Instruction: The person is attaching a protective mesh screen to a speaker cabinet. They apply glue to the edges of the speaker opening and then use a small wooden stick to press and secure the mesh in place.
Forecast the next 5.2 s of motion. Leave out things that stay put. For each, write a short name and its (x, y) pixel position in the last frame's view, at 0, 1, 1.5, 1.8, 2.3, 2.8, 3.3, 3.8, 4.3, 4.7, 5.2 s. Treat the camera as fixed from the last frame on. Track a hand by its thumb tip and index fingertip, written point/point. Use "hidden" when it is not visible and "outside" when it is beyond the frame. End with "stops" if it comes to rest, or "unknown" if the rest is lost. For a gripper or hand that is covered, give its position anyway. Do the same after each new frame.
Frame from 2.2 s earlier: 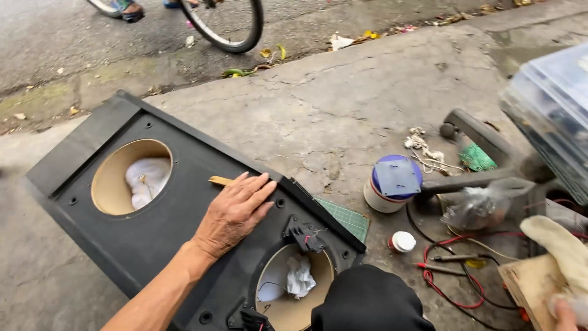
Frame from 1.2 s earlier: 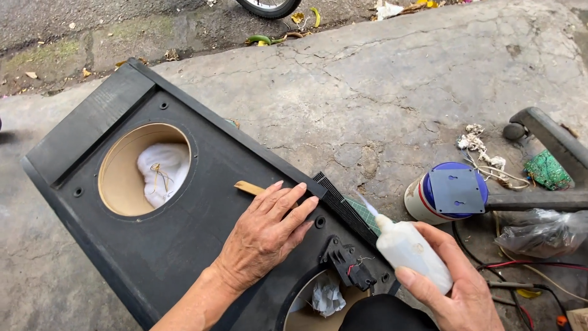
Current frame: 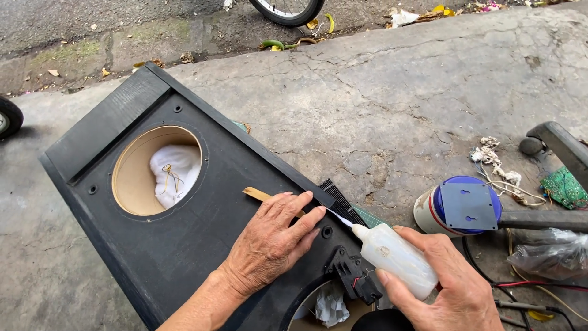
small flat wooden stick: (266, 198) (266, 198) (266, 198) (266, 198) (266, 198) (266, 198) (281, 206) stops
left hand: (316, 228)/(323, 210) (312, 227)/(311, 210) (310, 225)/(310, 208) (310, 225)/(310, 207) (309, 224)/(309, 208) (309, 224)/(309, 206) (291, 213)/(291, 188) (260, 223)/(262, 193) (267, 221)/(264, 193) stops
right hand: (385, 275)/(398, 230) (383, 273)/(389, 223) (381, 269)/(389, 223) (380, 269)/(389, 223) (380, 269)/(389, 224) (381, 269)/(388, 222) stops

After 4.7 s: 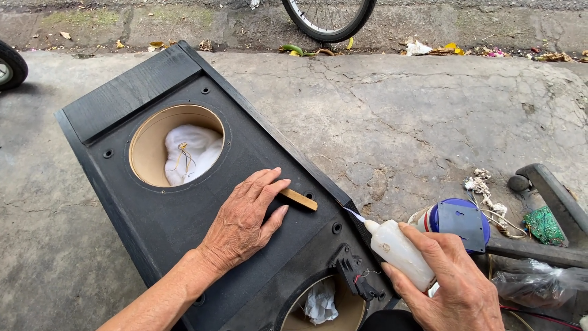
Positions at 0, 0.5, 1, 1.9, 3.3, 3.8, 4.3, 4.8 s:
white squeeze glue bottle: (401, 255) (401, 254) (402, 255) (424, 264) outside hidden hidden hidden
small flat wooden stick: (292, 195) (292, 196) (291, 199) (291, 199) (273, 184) (287, 193) stops
cream cloth rag: hidden hidden hidden hidden outside outside (353, 190) (388, 241)
left hand: (286, 208)/(287, 182) (286, 207)/(287, 185) (286, 208)/(286, 188) (287, 209)/(287, 187) (273, 199)/(280, 172) (285, 203)/(287, 176) (282, 206)/(282, 178) (282, 204)/(282, 179)
right hand: (392, 269)/(403, 223) (391, 270)/(403, 223) (391, 270)/(403, 222) (408, 280)/(436, 236) outside outside (357, 196)/(338, 179) (387, 220)/(370, 220)

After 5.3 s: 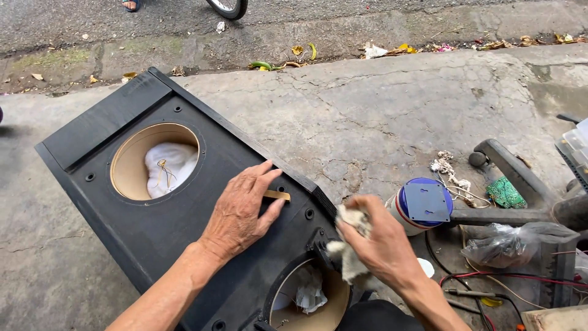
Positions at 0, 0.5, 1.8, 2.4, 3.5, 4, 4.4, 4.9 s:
small flat wooden stick: (270, 194) (269, 193) (306, 192) stops
cream cloth rag: (352, 241) (329, 221) (403, 286) stops
black speaker cabinet: (207, 213) (208, 214) (191, 227) (185, 228) (180, 229) (179, 226) stops
left hand: (281, 200)/(279, 173) (278, 201)/(275, 173) (300, 185)/(296, 178) (300, 189)/(296, 180) (300, 189)/(291, 183) stops
right hand: (339, 225)/(347, 213) (320, 205)/(307, 193) (319, 206)/(325, 202) (321, 204)/(326, 201) (315, 205)/(323, 206) stops

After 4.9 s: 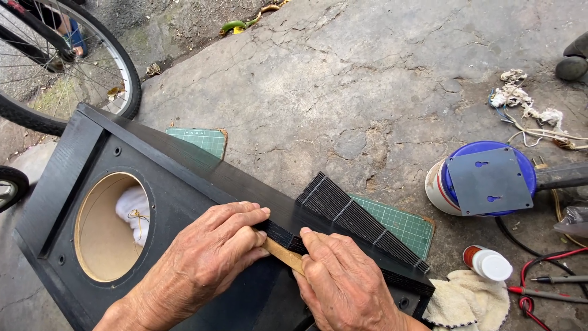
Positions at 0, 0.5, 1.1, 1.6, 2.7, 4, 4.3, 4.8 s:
black speaker cabinet: (186, 264) (182, 267) (189, 266) (186, 270) (181, 268) (185, 274) (187, 276) (196, 274)
right hand: (299, 271)/(308, 265) (300, 273)/(305, 263) (301, 271)/(308, 262) (303, 265)/(311, 266) (302, 268)/(309, 268) (300, 267)/(303, 234) stops

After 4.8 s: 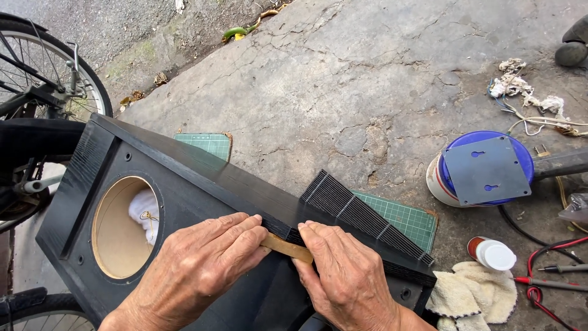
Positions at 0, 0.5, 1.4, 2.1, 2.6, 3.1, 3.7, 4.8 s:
left hand: (266, 244)/(260, 234) (268, 245)/(261, 236) (266, 243)/(260, 235) (250, 237)/(258, 242) (253, 239)/(248, 260) (282, 241)/(259, 250) (283, 242)/(257, 256) (266, 245)/(263, 233)
right hand: (297, 254)/(300, 227) (298, 253)/(300, 227) (299, 255)/(304, 243) (300, 253)/(316, 259) (298, 257)/(300, 226) (297, 262)/(297, 219) (294, 256)/(302, 224) (292, 252)/(308, 252)

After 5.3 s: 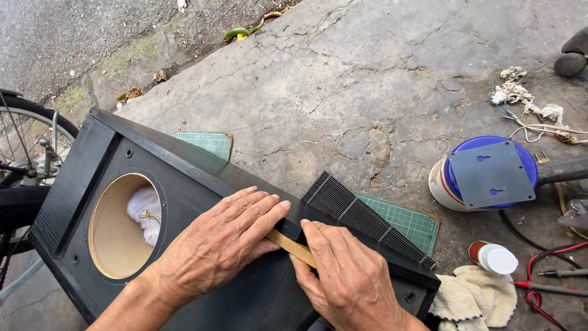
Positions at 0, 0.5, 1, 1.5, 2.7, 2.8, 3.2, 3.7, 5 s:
small flat wooden stick: (290, 246) (291, 245) (290, 246) (296, 249) (304, 249) (306, 251) (294, 232) (290, 229) (327, 253)
black speaker cabinet: (196, 261) (193, 258) (191, 267) (193, 273) (176, 289) (175, 291) (163, 293) (167, 286) (166, 281)
left hand: (280, 242)/(286, 205) (279, 242)/(285, 210) (278, 243)/(285, 211) (278, 249)/(290, 213) (280, 245)/(282, 214) (281, 254)/(285, 207) (248, 239)/(258, 193) (263, 214)/(275, 205) (279, 239)/(290, 205)
right hand: (293, 246)/(304, 221) (293, 242)/(303, 223) (304, 264)/(305, 237) (315, 273)/(318, 262) (305, 261)/(309, 249) (311, 262)/(314, 259) (322, 257)/(292, 232) (315, 249)/(270, 230) (341, 272)/(334, 246)

